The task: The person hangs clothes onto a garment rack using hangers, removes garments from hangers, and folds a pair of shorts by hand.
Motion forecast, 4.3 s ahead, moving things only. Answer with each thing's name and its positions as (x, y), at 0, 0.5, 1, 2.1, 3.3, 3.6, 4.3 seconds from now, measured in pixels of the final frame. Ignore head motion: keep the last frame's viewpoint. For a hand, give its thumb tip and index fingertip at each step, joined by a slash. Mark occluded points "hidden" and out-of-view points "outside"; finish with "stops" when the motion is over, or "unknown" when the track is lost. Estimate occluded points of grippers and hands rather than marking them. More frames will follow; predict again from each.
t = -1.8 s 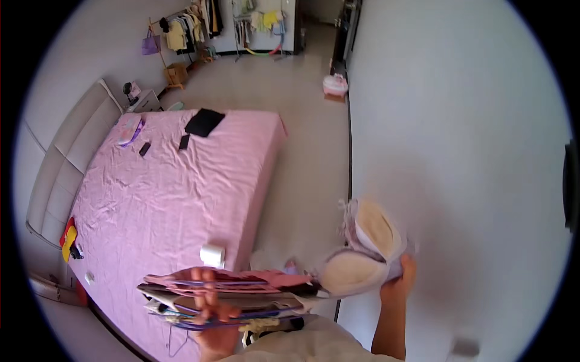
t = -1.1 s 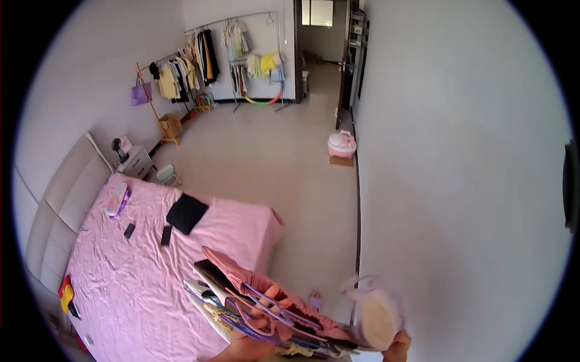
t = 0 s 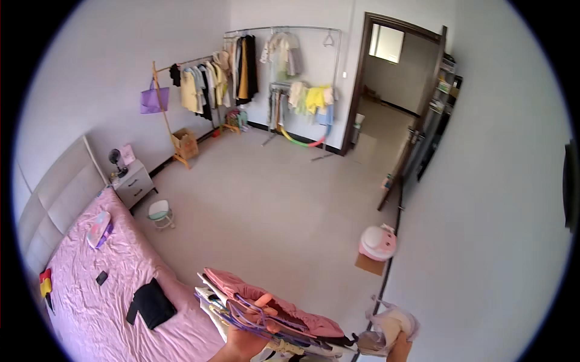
lilac bra with beige cups: (390, 328) (353, 221) (300, 170) (231, 116) (230, 96) (228, 94) (220, 90)
pink shorts on a hanger: (276, 306) (250, 193) (220, 165) (195, 108) (198, 91) (200, 88) (195, 89)
dark brown shirt on a pink hanger: (335, 341) (298, 200) (255, 160) (214, 107) (211, 89) (212, 85) (207, 85)
yellow polka-dot blouse on a purple hanger: (285, 348) (266, 218) (234, 173) (201, 111) (202, 92) stops
left hand: (247, 308)/(265, 296) (233, 193)/(236, 186) (207, 165)/(207, 162) (185, 108)/(185, 108) (195, 92)/(196, 91) (197, 88)/(197, 87) (192, 90)/(192, 90)
right hand: (396, 326)/(402, 316) (357, 205)/(359, 201) (300, 159)/(301, 155) (231, 102)/(232, 103) (229, 86)/(232, 87) (229, 84)/(230, 85) (221, 82)/(222, 83)

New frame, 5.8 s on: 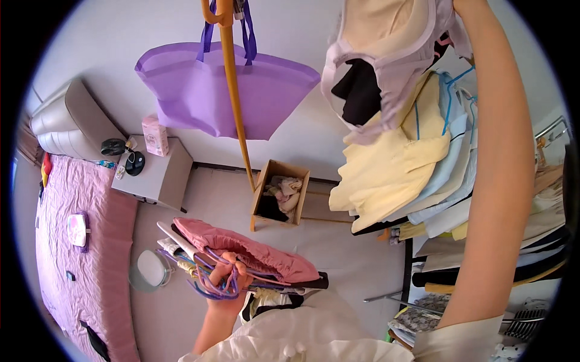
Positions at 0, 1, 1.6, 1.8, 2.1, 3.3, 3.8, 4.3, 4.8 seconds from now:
lilac bra with beige cups: (390, 50) (369, 21) stops
pink shorts on a hanger: (249, 249) (251, 249) (346, 258) (381, 287) (418, 314) outside outside outside outside
dark brown shirt on a pink hanger: (313, 282) (320, 283) (303, 241) (296, 223) (338, 278) (383, 357) (382, 356) (380, 352) (381, 336)
pale pink garment: (177, 239) (185, 239) (286, 227) (331, 242) (373, 264) outside outside outside (409, 330)
yellow polka-dot blouse on a purple hanger: (267, 297) (277, 296) (283, 260) (319, 271) (346, 312) outside outside outside (396, 349)
left hand: (224, 266)/(230, 260) (237, 266)/(243, 259) (307, 274)/(317, 271) (333, 287)/(345, 277) (361, 310)/(369, 297) outside/(415, 361) outside outside/(408, 359) (398, 355)/(406, 348)
right hand: outside (324, 251)/(318, 240) (334, 301)/(334, 295) (344, 317)/(348, 317) (376, 348)/(383, 344) outside outside (424, 361)/(425, 360) outside

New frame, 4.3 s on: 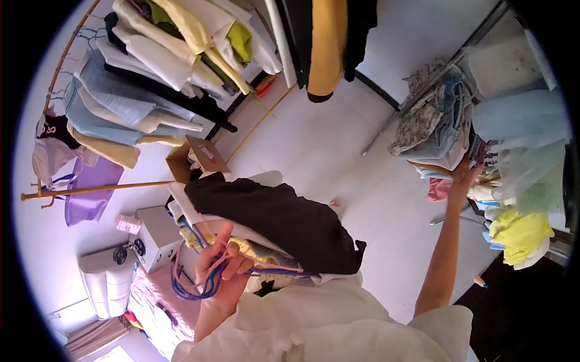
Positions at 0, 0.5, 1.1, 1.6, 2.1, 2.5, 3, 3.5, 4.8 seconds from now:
dark brown shirt on a pink hanger: (276, 222) (252, 203) (164, 192) (147, 175) (110, 123) (104, 142) stops
pale pink garment: (237, 233) (197, 190) (195, 209) (193, 235) (193, 243) (192, 239) (166, 220) (221, 147) (244, 190)
purple plastic hanger: hidden hidden (181, 249) (164, 261) (166, 263) (161, 258) (161, 235) (191, 92) (183, 213)
light grey trousers on a blue hanger: hidden hidden hidden hidden hidden hidden hidden (184, 209) (203, 226)
yellow polka-dot blouse on a purple hanger: (254, 253) (176, 224) hidden hidden hidden (169, 257) (137, 243) (189, 235) (198, 232)
left hand: (213, 247)/(228, 223) (200, 227)/(211, 210) (157, 240)/(157, 219) (154, 261)/(148, 253) (155, 261)/(154, 255) (152, 258)/(149, 252) (148, 228)/(141, 214) (161, 209)/(170, 173) (160, 202)/(166, 215)
right hand: (457, 170)/(461, 166) (276, 265)/(267, 254) (160, 228)/(152, 218) (109, 172)/(103, 167) (65, 117)/(66, 106) (77, 138)/(73, 134) (194, 233)/(187, 227) (242, 211)/(228, 160) (267, 232)/(268, 225)

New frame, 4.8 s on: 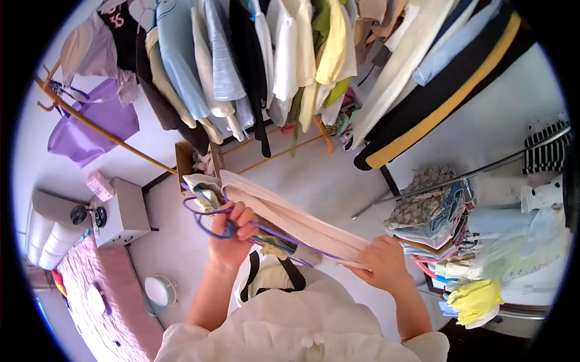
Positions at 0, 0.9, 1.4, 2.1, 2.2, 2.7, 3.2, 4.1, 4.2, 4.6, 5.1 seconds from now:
pale pink garment: (295, 222) (288, 184) (235, 175) (258, 186) (235, 178) (204, 166) stops
purple plastic hanger: (258, 226) (220, 257) (188, 239) (137, 254) (132, 255) (144, 240) (184, 203) (362, 161) (367, 134) (399, 200) (406, 210)
light grey trousers on a blue hanger: (281, 246) (232, 246) (187, 213) (147, 240) (142, 246) (151, 243) (205, 207) (280, 203) (282, 206) (287, 206) (283, 153)
yellow polka-dot blouse on a purple hanger: (272, 251) (221, 275) (193, 254) (146, 267) (142, 268) (153, 252) (185, 228) (262, 227) (264, 223) (242, 181) (235, 146)
left hand: (228, 202)/(232, 220) (190, 247)/(190, 263) (166, 218)/(166, 238) (109, 262)/(116, 276) (104, 263)/(112, 277) (115, 242)/(122, 258) (147, 188)/(155, 194) (249, 163)/(262, 160) (245, 159)/(256, 156) (199, 109)/(209, 111) (216, 59)/(221, 61)
right hand: (352, 265)/(359, 260) (317, 171)/(321, 168) (216, 167)/(218, 164) (230, 169)/(230, 167) (209, 159)/(210, 154) (189, 233)/(184, 230) (250, 242)/(241, 238) (389, 219)/(384, 219) (407, 222)/(395, 222) (471, 271)/(464, 266) (469, 279)/(461, 276)

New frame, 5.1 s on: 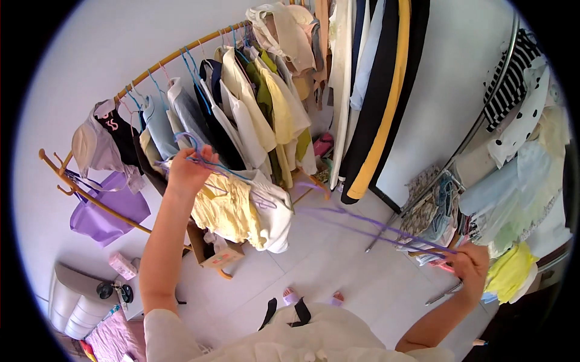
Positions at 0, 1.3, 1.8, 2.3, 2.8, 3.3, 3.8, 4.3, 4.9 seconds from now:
purple plastic hanger: (372, 222) (384, 296) (367, 258) (335, 202) (318, 179) (333, 179) (361, 202) (387, 244) (404, 277)
light grey trousers on a blue hanger: (270, 208) (399, 243) (451, 220) (472, 102) (448, 89) (437, 75) stops
yellow polka-dot blouse on a purple hanger: (227, 210) (401, 261) (383, 231) (328, 182) (311, 173) (338, 166) (396, 215) (428, 259) (458, 280)
left hand: (196, 148)/(200, 148) (385, 193)/(401, 185) (367, 170)/(378, 164) (307, 136)/(315, 129) (287, 137)/(293, 130) (333, 128)/(339, 123) (403, 157)/(414, 154) (445, 210)/(455, 207) (462, 220)/(466, 223)
right hand: (460, 259)/(453, 261) (427, 256)/(426, 245) (510, 222)/(501, 203) unknown

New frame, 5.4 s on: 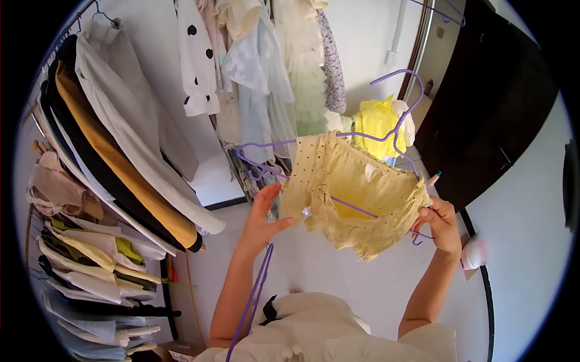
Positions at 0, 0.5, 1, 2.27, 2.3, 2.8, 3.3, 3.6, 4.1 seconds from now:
purple plastic hanger: (254, 294) (247, 323) outside outside outside outside outside outside outside
yellow polka-dot blouse on a purple hanger: (353, 199) (338, 197) (330, 250) (216, 349) (218, 345) (253, 328) (261, 335) (265, 344) (281, 339)
left hand: (292, 220)/(276, 188) (253, 237)/(257, 230) (255, 320)/(253, 306) outside outside outside outside outside outside
right hand: (421, 208)/(413, 211) (434, 186)/(422, 184) (438, 193)/(423, 196) (319, 23)/(274, 39) (326, 22)/(280, 38) (394, 33)/(338, 22) (416, 48)/(367, 53) (432, 66)/(390, 79) (421, 72)/(390, 79)

